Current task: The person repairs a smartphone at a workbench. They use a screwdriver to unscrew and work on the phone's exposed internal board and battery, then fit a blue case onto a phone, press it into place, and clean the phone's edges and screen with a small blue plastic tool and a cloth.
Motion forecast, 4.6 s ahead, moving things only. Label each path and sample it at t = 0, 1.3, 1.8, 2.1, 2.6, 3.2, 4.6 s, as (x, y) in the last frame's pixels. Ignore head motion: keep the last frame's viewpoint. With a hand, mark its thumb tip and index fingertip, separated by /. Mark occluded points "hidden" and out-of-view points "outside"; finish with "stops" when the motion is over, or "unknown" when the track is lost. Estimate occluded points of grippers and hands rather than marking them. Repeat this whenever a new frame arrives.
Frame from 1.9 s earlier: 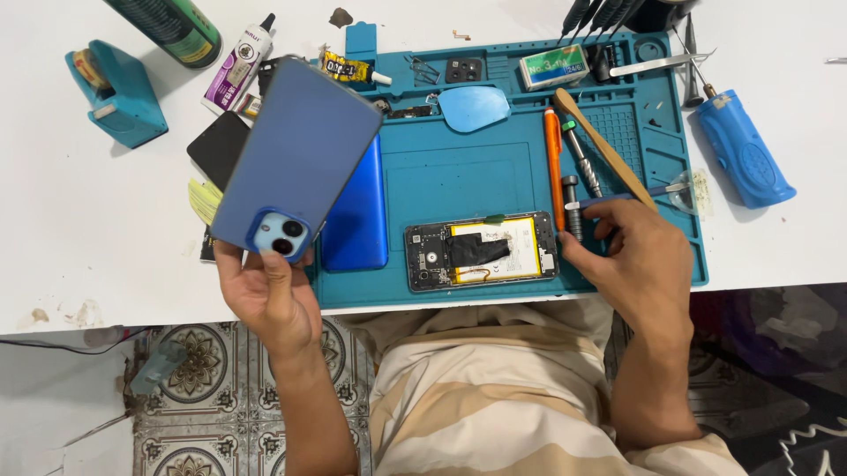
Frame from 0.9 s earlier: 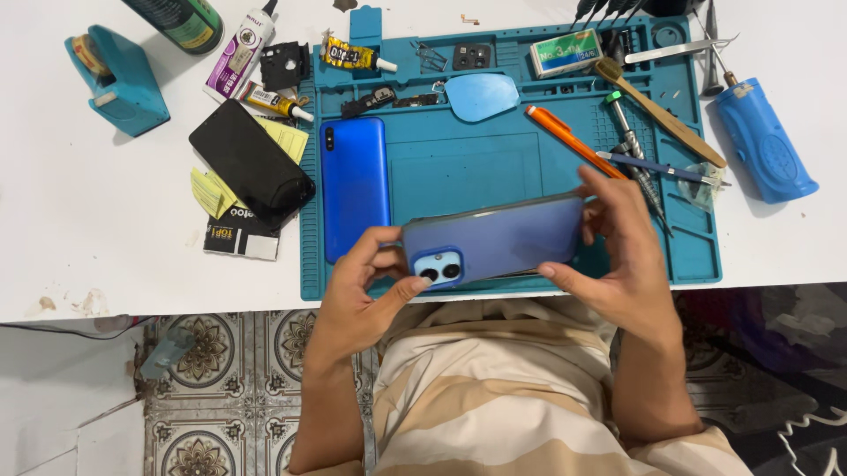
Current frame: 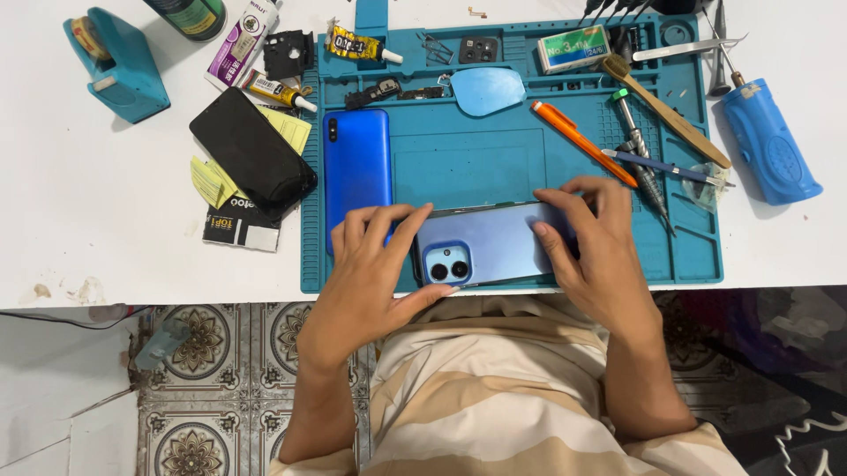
translucent blue phone case: (494, 246) (488, 242) (480, 237) (481, 243) (533, 200) (537, 190) (551, 199)
left hand: (451, 292)/(427, 210) (450, 297)/(430, 198) (442, 287)/(416, 197) (439, 285)/(429, 199) (479, 231)/(479, 171) (480, 222)/(489, 197) (459, 221)/(492, 224)
right hand: (531, 229)/(536, 193) (509, 295)/(519, 192) (500, 284)/(518, 189) (502, 284)/(516, 200) (530, 253)/(611, 143) (594, 200)/(621, 145) (631, 201)/(632, 163)

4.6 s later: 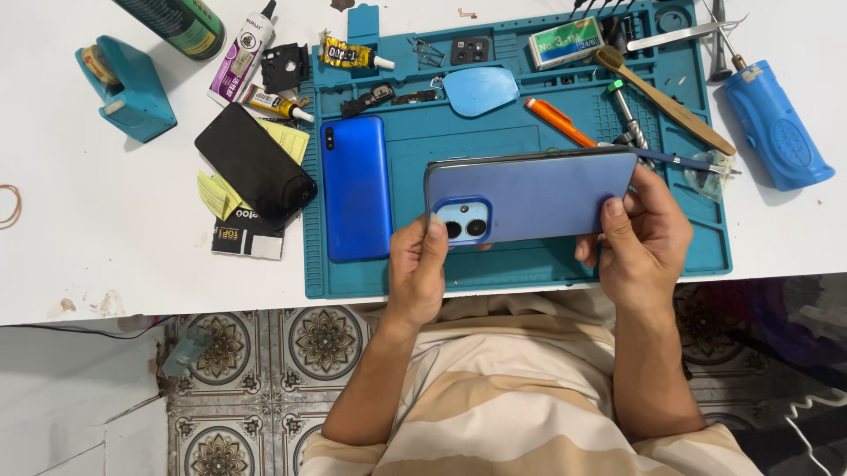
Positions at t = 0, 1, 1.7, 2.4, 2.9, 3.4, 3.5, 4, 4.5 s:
translucent blue phone case: (529, 198) (540, 202) (507, 218) hidden hidden hidden hidden hidden (441, 256)
black-screen phone with exposed battery: hidden hidden (507, 210) (560, 181) (514, 182) (509, 174) (510, 173) (476, 218) (449, 226)
left hand: (437, 225)/(472, 226) (483, 254)/(455, 177) (455, 227)/(439, 203) (479, 207)/(496, 181) (419, 204)/(437, 218) (425, 203)/(441, 206) (426, 202)/(443, 202) (412, 271)/(388, 179) (400, 241)/(373, 178)
right hand: (609, 197)/(611, 158) (623, 193)/(624, 149) (567, 218)/(576, 190) (659, 173)/(637, 156) (578, 234)/(597, 148) (587, 209)/(573, 165) (588, 207)/(573, 164) (566, 235)/(548, 198) (495, 266)/(496, 229)

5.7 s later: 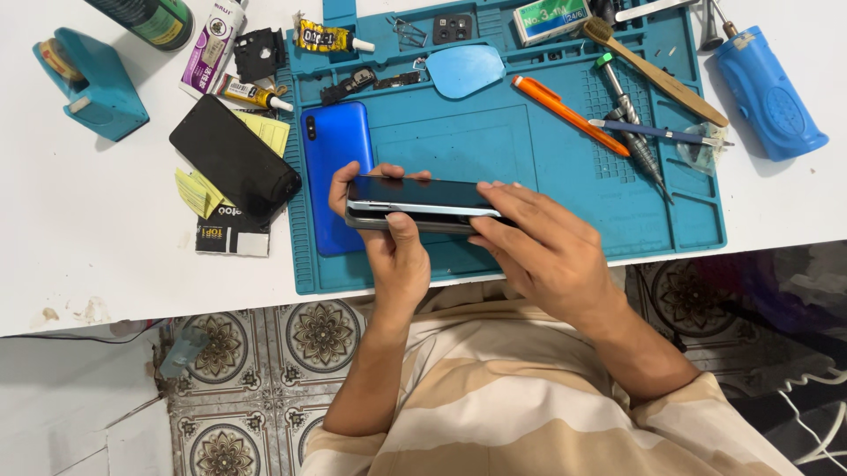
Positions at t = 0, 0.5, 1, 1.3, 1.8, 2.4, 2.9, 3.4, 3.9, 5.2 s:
translucent blue phone case: (426, 225) (436, 220) (431, 217) (431, 212) (439, 214) (440, 209) (438, 208) (435, 217) (436, 220) (460, 263)
black-screen phone with exposed battery: (434, 197) (439, 194) (428, 189) (431, 185) (437, 185) (440, 189) (437, 195) (441, 201) (441, 199) (471, 222)
left hand: (400, 212)/(360, 166) (422, 199)/(359, 161) (423, 200)/(340, 156) (420, 193)/(352, 157) (429, 193)/(364, 163) (428, 186)/(374, 174) (412, 210)/(374, 175) (400, 236)/(385, 208) (408, 247)/(393, 194) (467, 280)/(439, 201)
right hand: (474, 240)/(483, 216) (476, 230)/(474, 202) (474, 225)/(470, 205) (474, 221)/(460, 201) (468, 231)/(470, 201) (466, 215)/(504, 212) (470, 211)/(479, 180) (481, 206)/(485, 178) (473, 211)/(477, 196) (469, 263)/(496, 238)

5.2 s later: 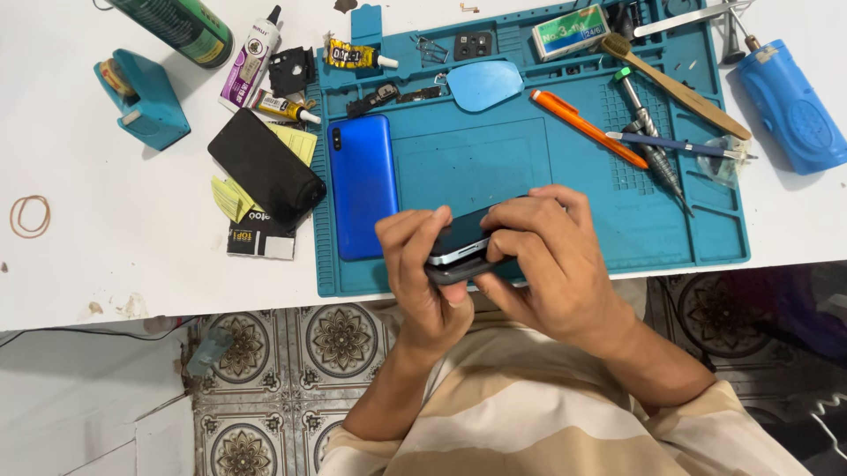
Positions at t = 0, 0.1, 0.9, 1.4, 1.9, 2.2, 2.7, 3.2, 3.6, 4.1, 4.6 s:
translucent blue phone case: (463, 271) (465, 273) (454, 281) (473, 291) (479, 287) (478, 280) (493, 221) (498, 232) hidden hidden hidden
black-screen phone with exposed battery: (474, 233) (473, 235) (514, 209) (510, 212) (531, 212) (538, 215) (487, 217) (487, 216) (480, 218) (495, 187) (540, 149)
left hand: (468, 287)/(445, 213) (467, 289)/(444, 213) (498, 286)/(459, 239) (510, 289)/(476, 255) (525, 293)/(489, 249) (506, 284)/(482, 246) (402, 229)/(422, 212) (430, 217)/(428, 218) (454, 237)/(416, 167) (486, 207)/(482, 190) (472, 151)/(394, 100)
right hand: (473, 272)/(497, 249) (469, 274)/(497, 252) (473, 275)/(471, 265) (477, 279)/(487, 269) (488, 282)/(499, 273) (491, 271)/(490, 261) (561, 220)/(572, 193) (557, 235)/(560, 215) (518, 268)/(518, 179) (504, 250)/(537, 152) (563, 197)/(595, 103)

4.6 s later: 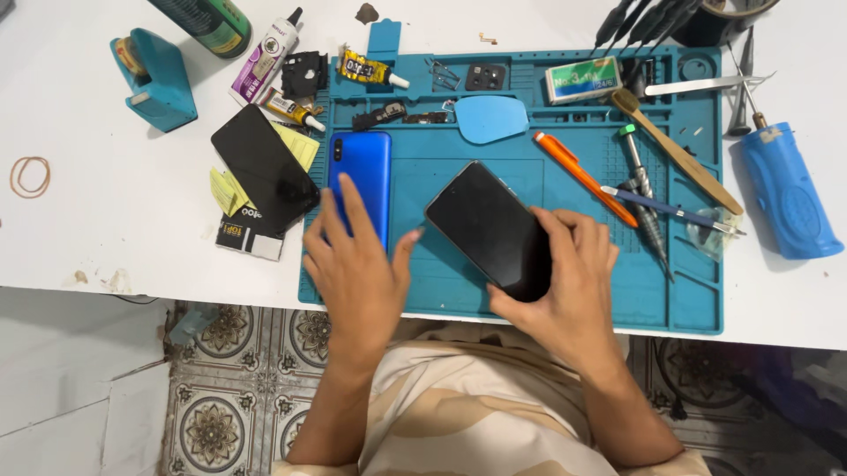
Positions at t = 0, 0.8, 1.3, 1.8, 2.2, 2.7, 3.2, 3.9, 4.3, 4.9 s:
black-screen phone with exposed battery: (490, 230) (467, 209) (363, 209) (378, 229) stops
royal blue smartphone: (361, 182) (342, 194) (289, 243) (342, 320) (482, 290) (465, 276) (465, 272) (467, 281) (479, 296) (491, 300)
light blue plastic pry card: (491, 118) (491, 118) (491, 118) (491, 118) (534, 68) (499, 137) (507, 144) (519, 176) (554, 174) (530, 252)
left hand: (415, 230)/(337, 176) (377, 217)/(336, 164) (312, 263)/(291, 208) (370, 349)/(358, 265) (491, 278)/(482, 256) (456, 256)/(465, 229) (457, 252)/(462, 226) (454, 261)/(467, 252) (484, 278)/(481, 265) (479, 279)/(494, 262)
right hand: (494, 292)/(533, 211) (502, 253)/(550, 173) (364, 281)/(370, 222) (442, 183)/(461, 108) (502, 158)/(514, 143) (452, 214)/(458, 218) (454, 219)/(457, 222) (478, 267)/(487, 272) (499, 250)/(500, 260) (511, 315)/(524, 334)

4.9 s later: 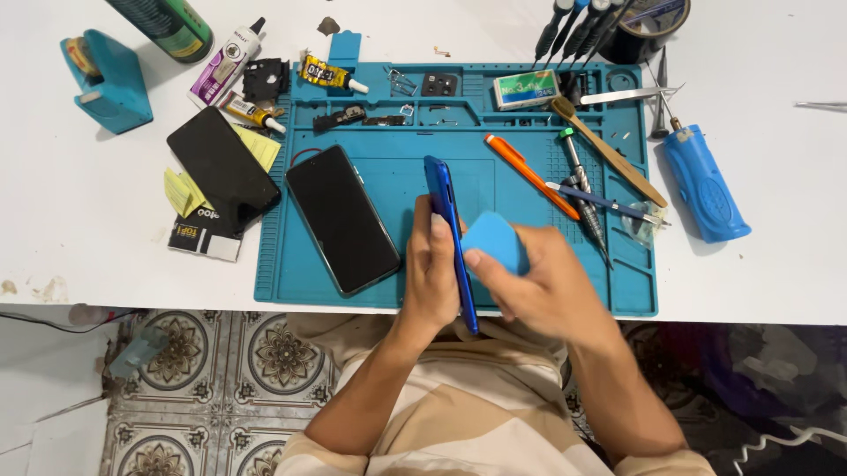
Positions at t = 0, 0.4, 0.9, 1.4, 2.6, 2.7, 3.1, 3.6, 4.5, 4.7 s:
royal blue smartphone: (453, 245) (477, 224) (449, 215) (467, 202) (463, 198) (461, 199) (442, 209) (463, 207) (441, 215) (446, 209)
light blue plastic pry card: (494, 246) (518, 245) (499, 286) (508, 260) (524, 226) (522, 224) (488, 267) (510, 283) (505, 286) (503, 282)
blue-handled scalpel: (603, 202) (603, 202) (603, 202) (603, 202) (603, 202) (603, 202) (603, 202) (603, 202) (603, 202) (621, 199)
left hand: (440, 219)/(455, 215) (464, 216)/(472, 185) (437, 208)/(461, 192) (458, 208)/(464, 167) (449, 191)/(466, 196) (447, 195)/(463, 198) (474, 236)/(443, 193) (501, 233)/(461, 195) (467, 228)/(443, 194) (475, 223)/(447, 190)
right hand: (472, 255)/(485, 275) (495, 251)/(497, 266) (477, 286)/(486, 303) (486, 265)/(489, 280) (520, 241)/(526, 228) (513, 245)/(520, 224) (490, 294)/(488, 228) (619, 250)/(649, 215) (634, 242)/(679, 228) (651, 229)/(680, 230)

